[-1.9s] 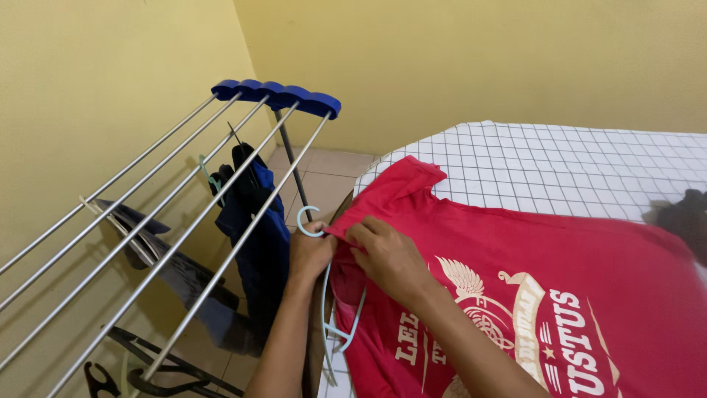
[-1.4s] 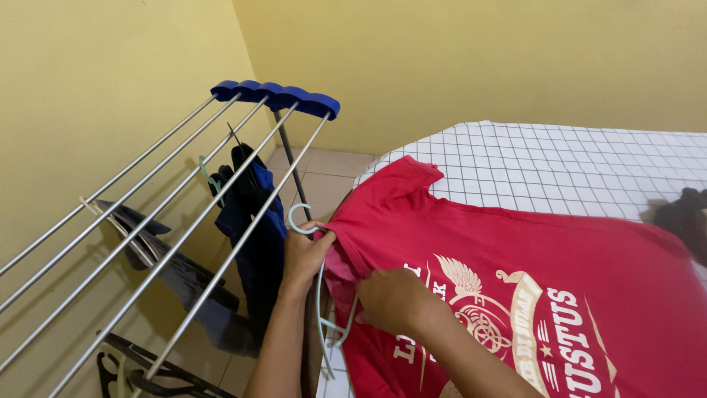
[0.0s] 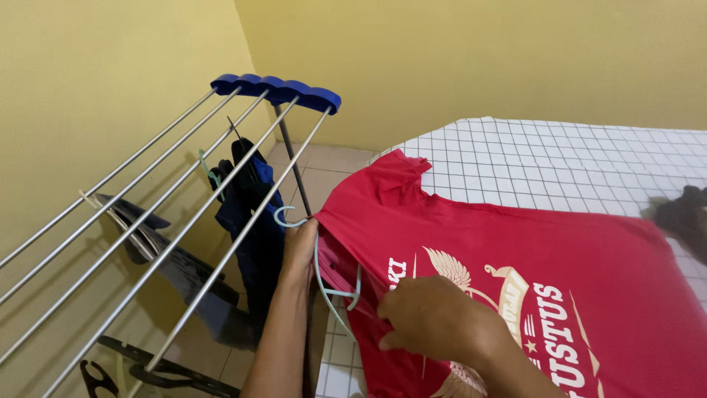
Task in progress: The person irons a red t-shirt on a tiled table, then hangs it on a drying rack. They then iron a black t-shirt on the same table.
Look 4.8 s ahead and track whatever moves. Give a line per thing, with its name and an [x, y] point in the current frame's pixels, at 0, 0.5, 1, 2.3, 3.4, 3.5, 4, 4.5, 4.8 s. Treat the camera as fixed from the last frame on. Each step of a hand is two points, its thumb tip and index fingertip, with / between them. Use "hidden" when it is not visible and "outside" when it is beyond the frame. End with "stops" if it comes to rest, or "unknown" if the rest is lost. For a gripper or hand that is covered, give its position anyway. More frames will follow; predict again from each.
red printed t-shirt: [497, 293] [495, 293] [491, 290] [479, 282] [516, 335] [528, 346] [586, 397] [566, 391] [565, 391]
light blue plastic hanger: [316, 241] [322, 242] [321, 250] [304, 260] [459, 251] [501, 247] [583, 325] [546, 307] [546, 313]
left hand: [323, 215]/[328, 209] [324, 216]/[330, 219] [328, 234]/[313, 222] [299, 261]/[293, 272] [458, 275]/[449, 245] [472, 294]/[470, 252] [523, 324]/[509, 304] [508, 309]/[493, 302] [524, 321]/[510, 298]
right hand: [385, 351]/[397, 327] [375, 386]/[362, 375] [335, 260]/[336, 239] [372, 169]/[377, 153] [507, 237]/[501, 225] [553, 240]/[547, 227] [675, 374]/[663, 350] [650, 372]/[649, 348] [647, 376]/[642, 355]

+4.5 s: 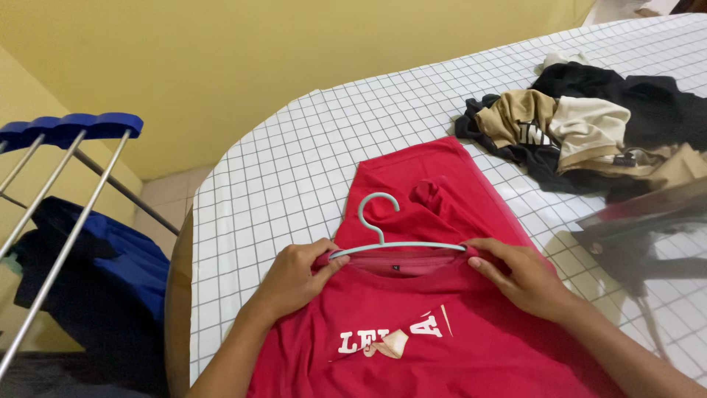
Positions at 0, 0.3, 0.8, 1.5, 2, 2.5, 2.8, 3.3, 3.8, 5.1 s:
red printed t-shirt: [414, 307] [413, 308] [408, 308] [405, 297] [362, 272] [247, 227] [111, 200] outside outside outside
light blue plastic hanger: [384, 244] [385, 250] [381, 254] [387, 257] [330, 168] [109, 129] outside hidden hidden hidden
left hand: [348, 261]/[338, 260] [358, 266]/[347, 251] [347, 269]/[354, 259] [361, 272]/[349, 267] [313, 184]/[280, 203] [112, 143]/[112, 186] outside unknown
right hand: [469, 263]/[467, 244] [470, 266]/[466, 252] [460, 270]/[459, 252] [461, 266]/[457, 249] [437, 197]/[455, 133] [313, 265]/[299, 232] [235, 305]/[208, 278] [184, 327]/[159, 301] [136, 334]/[110, 306] outside

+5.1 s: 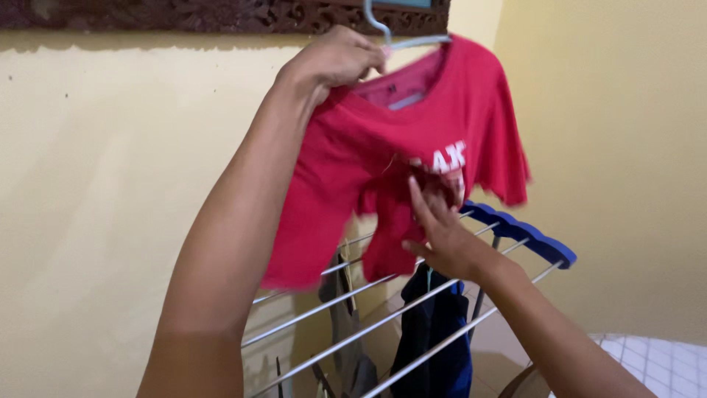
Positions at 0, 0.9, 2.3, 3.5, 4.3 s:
red printed t-shirt: [392, 160] [359, 235] [364, 238] [364, 238] [367, 248]
light blue plastic hanger: [389, 44] [360, 175] [368, 203] [358, 183] [365, 204]
left hand: [390, 51]/[382, 75] [359, 176]/[358, 178] [359, 204]/[358, 202] [364, 181]/[352, 181] [368, 205]/[364, 205]
right hand: [404, 245]/[413, 201] [449, 346]/[447, 316] [445, 371]/[453, 343] outside/[465, 382] outside/[469, 390]

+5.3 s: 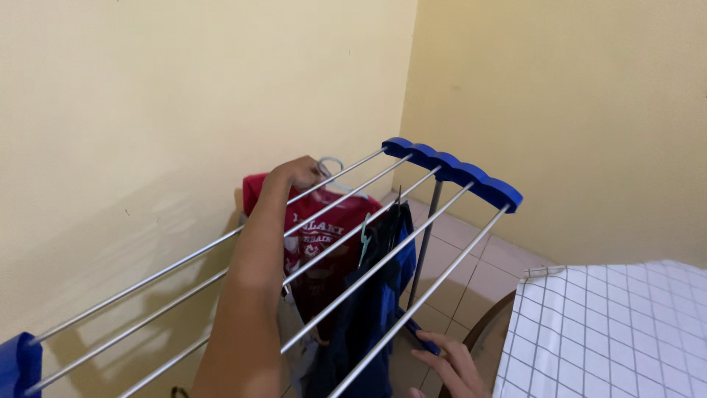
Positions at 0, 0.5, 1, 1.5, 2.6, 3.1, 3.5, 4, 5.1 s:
red printed t-shirt: [318, 243] [332, 249] [347, 249] stops
light blue plastic hanger: [329, 180] [333, 195] [345, 194] [345, 194] [345, 194] [345, 194] [345, 194] [345, 194] hidden
grey garment on a white hanger: [294, 337] [294, 337] [294, 337] [294, 337] [308, 283] [311, 258] [322, 263] [329, 266] hidden
left hand: [322, 179]/[330, 180] [323, 189]/[332, 184] [341, 173]/[340, 161] [313, 183]/[314, 181] [327, 201]/[310, 184] [328, 189]/[312, 171] [351, 185]/[337, 173] [354, 195]/[332, 185] outside
right hand: [409, 384]/[417, 353] [409, 384]/[415, 356] [410, 384]/[413, 351] [413, 385]/[411, 350] [410, 392]/[413, 356] [412, 395]/[413, 358] outside/[410, 361] outside/[411, 366] outside

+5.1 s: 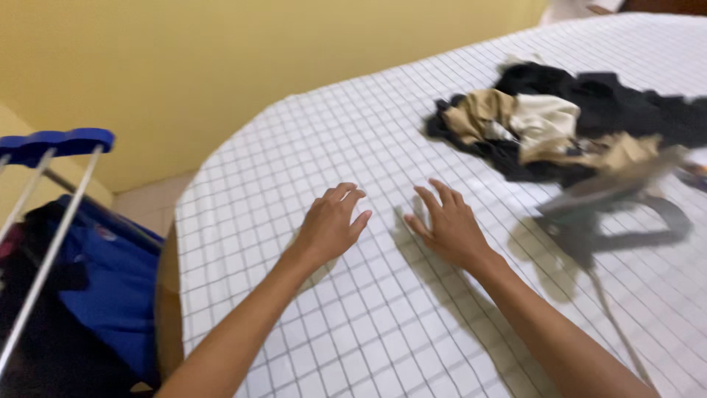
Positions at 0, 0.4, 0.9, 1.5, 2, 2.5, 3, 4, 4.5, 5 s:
black t-shirt: [585, 97] [585, 97] [585, 97] [585, 97] [585, 97] [585, 97] [585, 97] [585, 97] [519, 91] [417, 229]
left hand: [369, 216]/[362, 199] [406, 218]/[395, 195] [401, 223]/[392, 199] [400, 222]/[392, 199] [399, 218]/[391, 196] [397, 217]/[387, 196] [396, 216]/[386, 196] [395, 217]/[386, 197] [376, 191]/[369, 177] [369, 185]/[364, 180]
right hand: [408, 219]/[419, 187] [421, 222]/[428, 197] [421, 220]/[428, 195] [420, 218]/[426, 195] [415, 203]/[429, 186] [474, 120]/[496, 94] [494, 126]/[518, 106] [505, 89]/[537, 98] [415, 123]/[412, 118] [358, 368]/[345, 359]

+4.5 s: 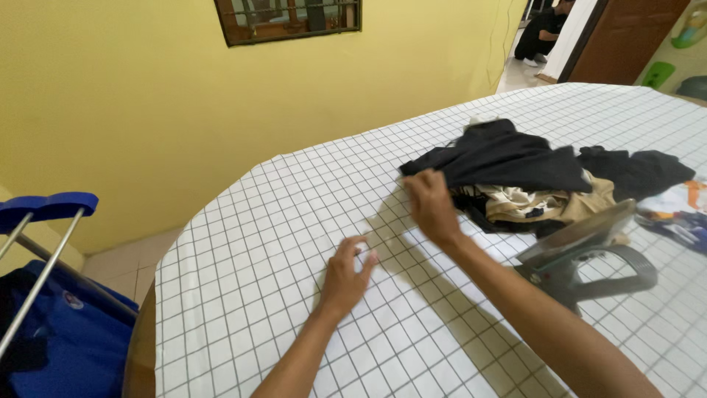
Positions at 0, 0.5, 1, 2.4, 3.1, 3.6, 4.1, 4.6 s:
black t-shirt: [503, 160] [416, 292] [413, 300] [392, 291] [390, 300] [387, 293] [387, 297] [389, 329]
left hand: [373, 254]/[365, 240] [366, 249]/[361, 244] [380, 265]/[354, 266] [314, 255]/[310, 245] [327, 273]/[327, 254] [304, 266]/[309, 262] [315, 268]/[311, 274] [341, 282]/[334, 274]
right hand: [407, 188]/[405, 183] outside [393, 328]/[396, 305] [407, 310]/[420, 274] [406, 314]/[416, 282] [406, 313]/[414, 283] [406, 316]/[417, 288] [413, 295]/[436, 293]

